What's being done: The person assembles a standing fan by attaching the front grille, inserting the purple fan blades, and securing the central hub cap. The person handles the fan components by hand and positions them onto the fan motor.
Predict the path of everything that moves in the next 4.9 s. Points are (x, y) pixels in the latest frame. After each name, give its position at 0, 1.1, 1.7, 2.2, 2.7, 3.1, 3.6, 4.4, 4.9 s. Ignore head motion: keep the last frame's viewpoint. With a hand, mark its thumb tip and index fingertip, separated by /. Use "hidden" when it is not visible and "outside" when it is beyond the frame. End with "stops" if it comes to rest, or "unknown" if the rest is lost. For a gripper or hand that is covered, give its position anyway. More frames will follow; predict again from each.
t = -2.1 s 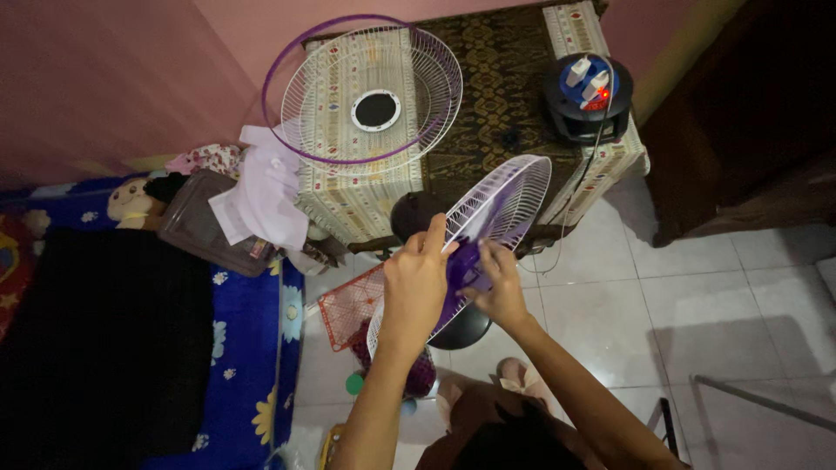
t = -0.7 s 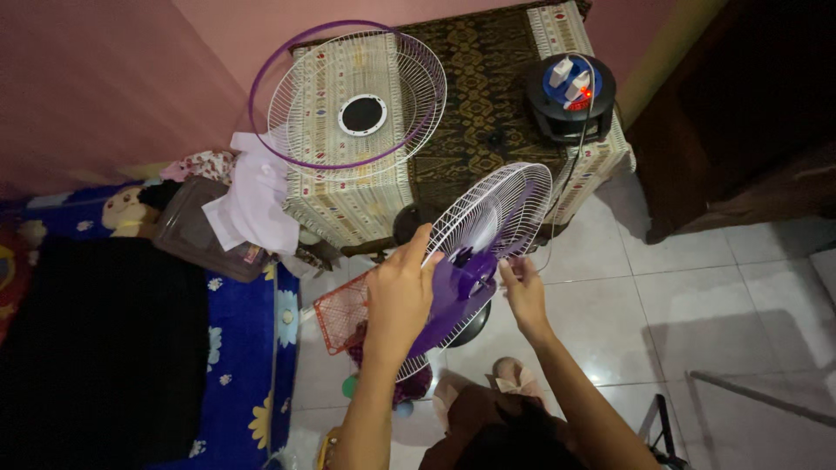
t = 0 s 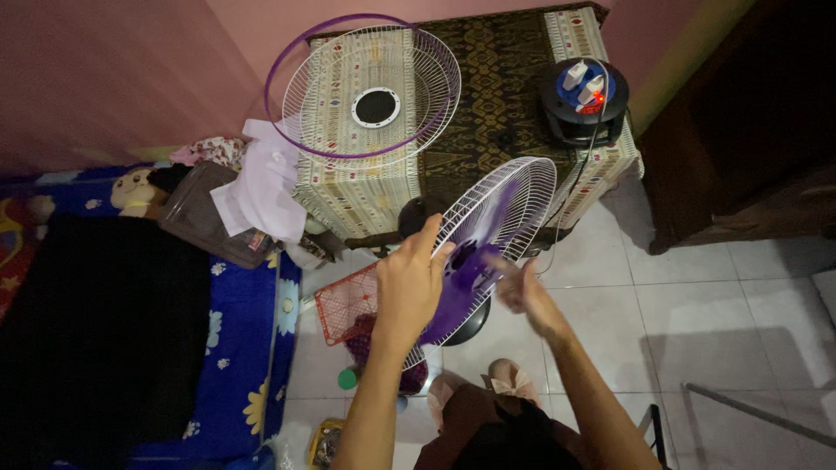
standing fan with white rear grille: (464, 251) (459, 252) (478, 255) (510, 276) (537, 289) (545, 294) (526, 285) (487, 253) (462, 254)
purple fan blades: (473, 268) (471, 268) (509, 263) (542, 284) (576, 294) (580, 301) (560, 296) (521, 261) (494, 266)
left hand: (449, 245)/(436, 216) (451, 251)/(435, 224) (492, 281)/(469, 239) (508, 350)/(512, 268) (543, 393)/(557, 295) (556, 403)/(543, 295) (527, 386)/(521, 287) (501, 346)/(484, 254) (455, 320)/(450, 240)
right hand: (537, 262)/(490, 262) (540, 263)/(493, 250) (507, 293)/(522, 266) (517, 320)/(542, 281) (553, 322)/(555, 319) (548, 330)/(554, 314) (556, 302)/(542, 305) (526, 276)/(511, 280) (489, 301)/(514, 254)

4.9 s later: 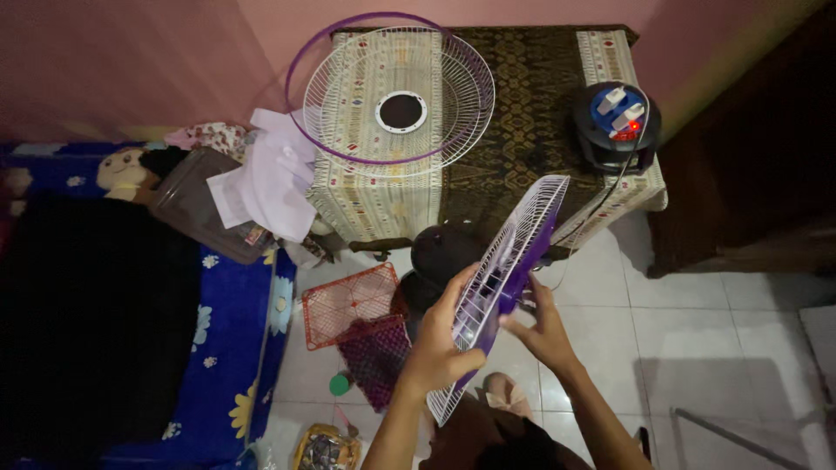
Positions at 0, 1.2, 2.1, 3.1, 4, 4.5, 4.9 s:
standing fan with white rear grille: (491, 281) (491, 265) (482, 261) (487, 290) stops
purple fan blades: (511, 287) (494, 281) (494, 281) (486, 288) (496, 290) (484, 322) (484, 322)
black hub cap: (539, 155) (539, 155) (541, 169) (520, 313) (583, 284) (565, 198) (549, 188)
left hand: (479, 350)/(478, 265) (487, 298)/(435, 280) (489, 298)/(440, 281) (501, 330)/(473, 314) (508, 338)/(474, 327) (595, 328)/(590, 319) (605, 284)/(600, 279)
right hand: (501, 321)/(528, 273) (560, 230)/(554, 235) (522, 171)/(531, 162) (501, 318)/(515, 292) (557, 293)/(579, 276) (549, 212)/(563, 193) (534, 210)/(543, 185)

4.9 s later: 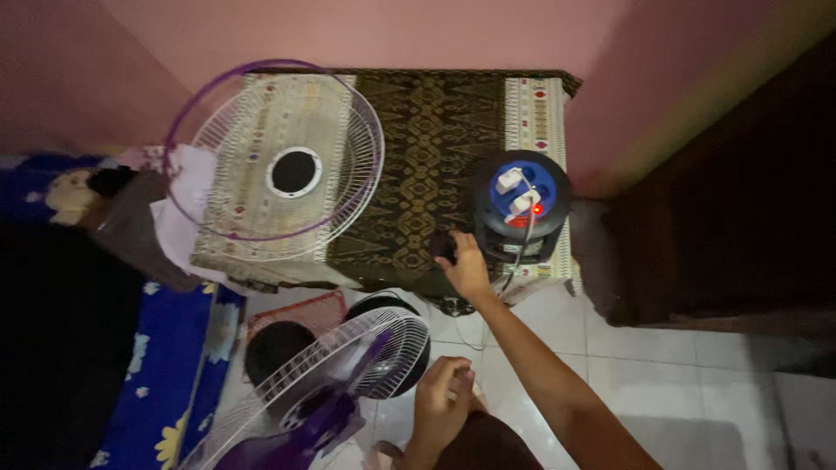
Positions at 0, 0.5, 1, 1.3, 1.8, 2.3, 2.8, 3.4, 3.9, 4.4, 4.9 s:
purple fan blades: (327, 419) (327, 419) (327, 419) (327, 419) (368, 333) (350, 356) (343, 353) (339, 359) (337, 377) (346, 364) (349, 364)
black hub cap: (443, 245) (438, 240) (459, 258) (465, 304) (391, 360) (353, 390) (356, 380) (353, 391) (369, 394) (364, 385) (357, 393)
left hand: (470, 373)/(467, 366) (467, 346)/(463, 334) (467, 358)/(460, 343) (445, 382)/(439, 370) (346, 392)/(330, 379) (332, 389)/(325, 387) (317, 384)/(315, 378) (312, 385)/(308, 385) (309, 408)/(303, 402) (317, 395)/(313, 391) (324, 392)/(317, 386)
right hand: (440, 260)/(452, 233) (425, 256)/(424, 231) (452, 268)/(468, 239) (465, 314)/(480, 289) (397, 360)/(409, 345) (368, 383)/(377, 369) (373, 361)/(377, 364) (373, 353)/(358, 352) (393, 376)/(386, 369) (393, 368)/(393, 368) (370, 386)/(379, 366)

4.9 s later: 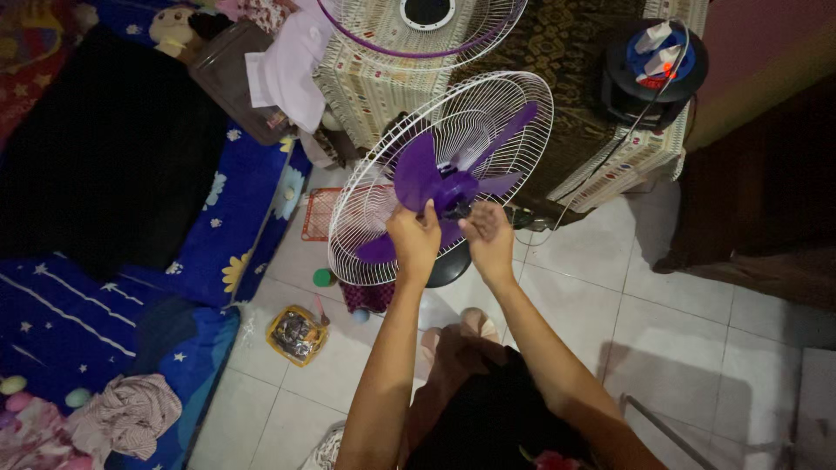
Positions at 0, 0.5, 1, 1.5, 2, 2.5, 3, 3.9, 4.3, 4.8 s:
right hand: (462, 222)/(474, 207) (474, 227)/(480, 208) (472, 221)/(479, 207) (468, 221)/(477, 206) (463, 219)/(474, 206) (473, 204)/(475, 210) (476, 201)/(459, 225) (469, 203)/(474, 218) (456, 216)/(467, 205) (481, 192)/(473, 215)

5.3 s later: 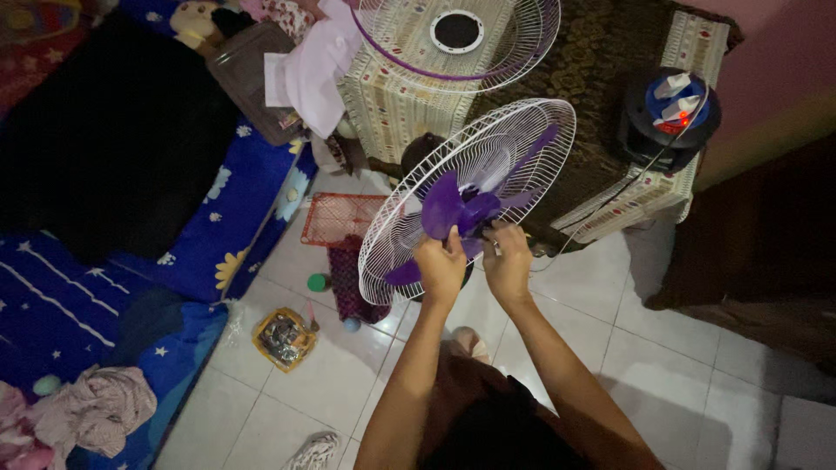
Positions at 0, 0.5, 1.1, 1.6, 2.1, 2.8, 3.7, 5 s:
left hand: (457, 227)/(451, 223) (457, 228)/(453, 222) (453, 229)/(451, 225) (455, 229)/(453, 232) (456, 233)/(457, 239) (456, 236)/(454, 233) (456, 236)/(456, 233) (454, 239)/(455, 243)
right hand: (483, 240)/(490, 233) (501, 221)/(498, 228) (487, 241)/(498, 225) (491, 245)/(499, 233) (499, 251)/(498, 235) (488, 251)/(501, 241) (479, 244)/(495, 234) (497, 233)/(497, 240)

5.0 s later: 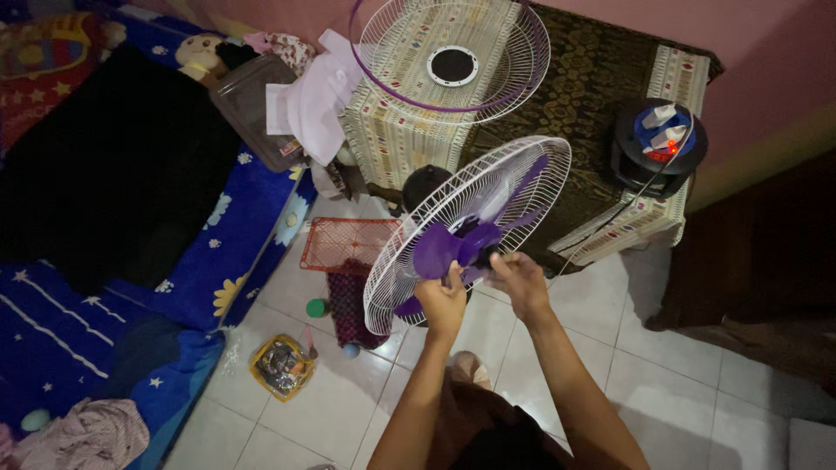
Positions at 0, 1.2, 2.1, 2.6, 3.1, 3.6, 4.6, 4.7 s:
black hub cap: (487, 258) (490, 254) (486, 258) (485, 258) (484, 262) (486, 271) (453, 276) (460, 275)
left hand: (456, 262)/(457, 265) (459, 262)/(462, 267) (454, 266)/(453, 268) (455, 267)/(455, 268) (454, 268)/(455, 272) (453, 268)/(451, 265) (452, 287)/(453, 288) (451, 282)/(451, 280)
right hand: (498, 255)/(498, 262) (487, 264)/(500, 259) (497, 248)/(487, 281) (501, 248)/(479, 276) (493, 260)/(497, 265) (490, 288)/(505, 274) (447, 293)/(465, 265) (454, 293)/(470, 262)

